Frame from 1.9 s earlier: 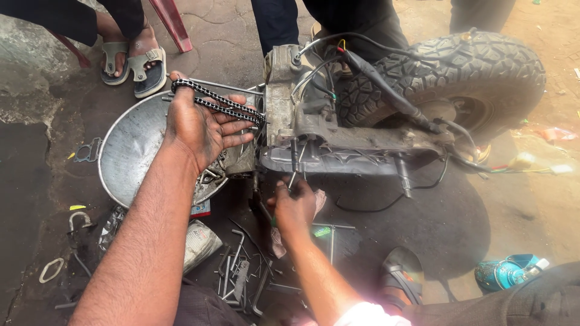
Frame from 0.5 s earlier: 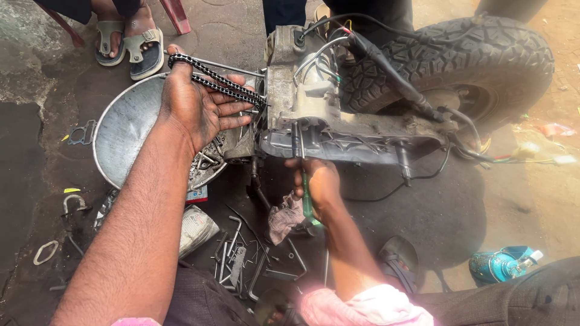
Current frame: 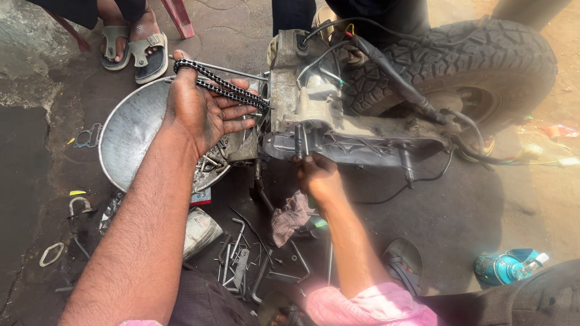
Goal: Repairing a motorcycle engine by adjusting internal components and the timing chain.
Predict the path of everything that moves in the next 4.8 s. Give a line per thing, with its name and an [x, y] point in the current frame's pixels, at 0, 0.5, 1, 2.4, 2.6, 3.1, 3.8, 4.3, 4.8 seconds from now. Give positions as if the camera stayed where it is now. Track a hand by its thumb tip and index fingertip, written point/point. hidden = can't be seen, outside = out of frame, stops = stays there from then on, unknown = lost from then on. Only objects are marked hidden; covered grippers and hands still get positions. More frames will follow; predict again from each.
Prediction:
black metal timing chain: [222, 85] [223, 86] [224, 91] [228, 100] [220, 117] [220, 125] [232, 118] [234, 127] [235, 121]
green-handled screwdriver: [307, 161] [307, 162] [312, 160] [304, 186] [304, 184] [296, 183] [287, 181] [305, 160] [304, 161]
left hand: [182, 59]/[247, 84] [182, 61]/[246, 86] [186, 64]/[246, 89] [205, 62]/[223, 84] [198, 89]/[203, 90] [188, 123]/[206, 115] [211, 105]/[220, 107] [220, 109]/[226, 109] [218, 97]/[235, 113]

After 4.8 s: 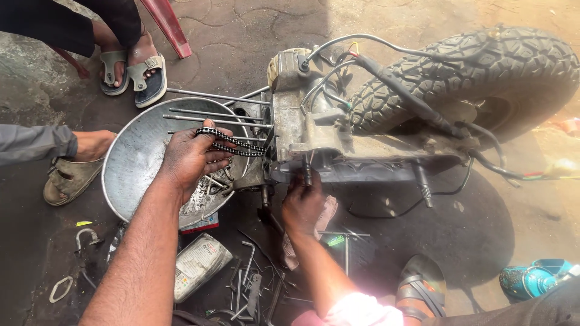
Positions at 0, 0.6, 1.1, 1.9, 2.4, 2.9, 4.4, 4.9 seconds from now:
black metal timing chain: [230, 143] [227, 140] [227, 137] [229, 140] [224, 145] [221, 135] [247, 134] [246, 134]
green-handled screwdriver: [305, 177] [306, 185] [306, 207] [285, 196] [311, 186] [310, 197] [318, 201] [312, 199]
left hand: [210, 121]/[230, 135] [212, 118]/[229, 135] [210, 114]/[227, 130] [207, 116]/[227, 133] [208, 152]/[226, 138] [202, 121]/[211, 113] [256, 139]/[257, 130] [252, 140]/[250, 130]
right hand: [301, 176]/[298, 170] [304, 184]/[298, 184] [307, 179]/[294, 183] [293, 169]/[290, 171] [311, 174]/[303, 178] [309, 173]/[297, 183] stops

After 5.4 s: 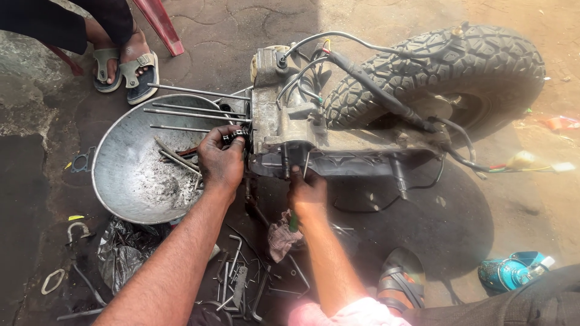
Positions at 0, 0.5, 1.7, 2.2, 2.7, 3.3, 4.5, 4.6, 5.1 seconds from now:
black metal timing chain: [236, 135] [239, 132] [241, 132] [242, 132] [226, 126] [236, 147] [220, 127] [217, 118] [221, 114]
green-handled screwdriver: [300, 192] [302, 195] [278, 197] [268, 189] [291, 184] [296, 178] [318, 163] [319, 161] [319, 182]
left hand: [241, 138]/[238, 131] [232, 133]/[226, 128] [237, 132]/[240, 128] [236, 131]/[237, 126] [213, 118]/[216, 115] [218, 111]/[218, 139] [188, 126]/[201, 110] [189, 111]/[191, 102] [193, 92]/[212, 114]
right hand: [293, 167]/[288, 177] [295, 167]/[290, 177] [282, 177]/[277, 164] [281, 163]/[279, 157] [289, 171]/[286, 164] [291, 172]/[288, 161] [318, 163]/[317, 163] [318, 160]/[320, 169] [312, 178]/[311, 183]

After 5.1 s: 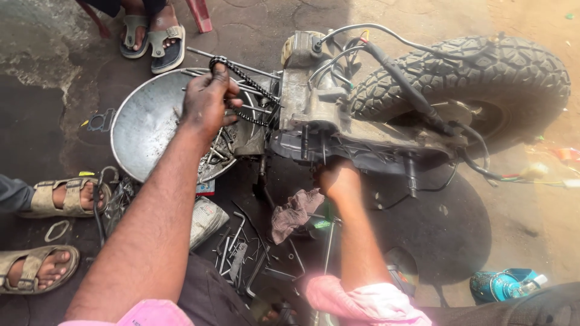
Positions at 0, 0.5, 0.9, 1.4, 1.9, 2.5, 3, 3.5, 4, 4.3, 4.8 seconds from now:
black metal timing chain: [244, 91] [234, 88] [231, 81] [227, 84] [229, 87] stops
green-handled screwdriver: [325, 172] [328, 173] [322, 189] [323, 191] [305, 184] [298, 181] [294, 185] [289, 181] [284, 176] [283, 178] [282, 182]
left hand: [221, 64]/[234, 89] [194, 70]/[241, 94] [191, 59]/[225, 85] [192, 58]/[221, 68] [199, 59]/[228, 73] [200, 63]/[220, 72] [193, 60]/[214, 70] [192, 62]/[203, 81] [194, 61]/[200, 76] [206, 67]/[205, 73] [201, 64]/[197, 69]
right hand: [319, 167]/[317, 173] [319, 163]/[316, 169] [316, 157]/[310, 163] [314, 156]/[310, 164] [310, 152]/[305, 152] [305, 153]/[295, 145] [302, 162]/[289, 147] [299, 157]/[293, 152] [294, 159]/[284, 161] [291, 158]/[285, 158] [285, 167]/[277, 170]

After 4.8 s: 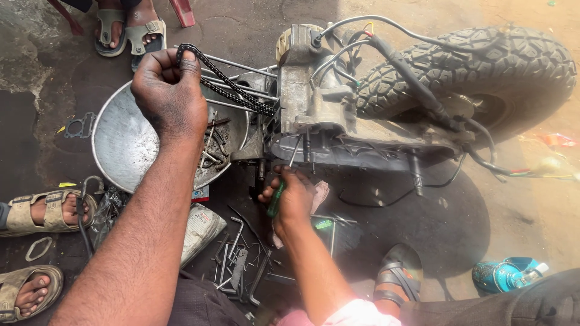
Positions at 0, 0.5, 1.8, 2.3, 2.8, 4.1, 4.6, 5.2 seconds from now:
black metal timing chain: [227, 83] [230, 86] [231, 88] [226, 84] [242, 93] [231, 93] [234, 96] [232, 87]
green-handled screwdriver: [283, 182] [287, 177] [278, 182] [294, 172] [297, 169] [310, 157] [307, 158] [305, 159]
left hand: [191, 54]/[187, 60] [200, 60]/[194, 65] [207, 56]/[216, 71] [194, 55]/[200, 64] [226, 75]/[225, 73] [202, 72]/[232, 99] [211, 79]/[258, 110] [196, 53]/[236, 80]
right hand: [285, 166]/[277, 169] [289, 164]/[280, 163] [277, 167]/[272, 167] [282, 167]/[290, 165] [281, 160]/[287, 161] [297, 158]/[304, 155] [295, 159]/[299, 161] [304, 161]/[296, 163]

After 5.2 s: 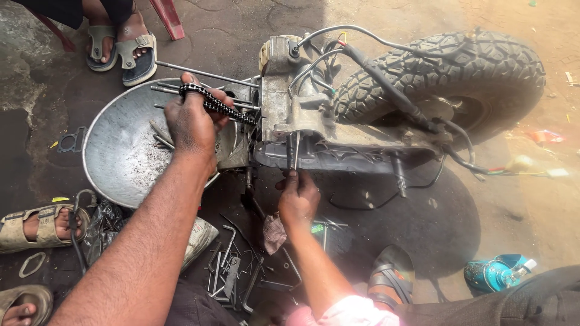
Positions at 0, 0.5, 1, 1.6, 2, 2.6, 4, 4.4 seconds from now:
black metal timing chain: [217, 104] [203, 108] [205, 130] [210, 120] [209, 104] [205, 108] [207, 109] [209, 112]
green-handled screwdriver: [295, 169] [282, 175] [284, 171] [301, 168] [302, 189] [313, 187] [274, 181] [286, 171]
left hand: [181, 74]/[221, 97] [169, 84]/[177, 84] [167, 131]/[177, 117] [163, 132]/[187, 118] [178, 75]/[185, 78] [174, 79]/[177, 76] [180, 84]/[182, 86] [181, 89]/[184, 88]
right hand: [294, 171]/[286, 173] [281, 180]/[277, 168] [283, 176]/[281, 173] [298, 175]/[297, 177] [296, 168]/[292, 170] [303, 169]/[302, 160] [265, 162]/[267, 165] [273, 163]/[275, 168]

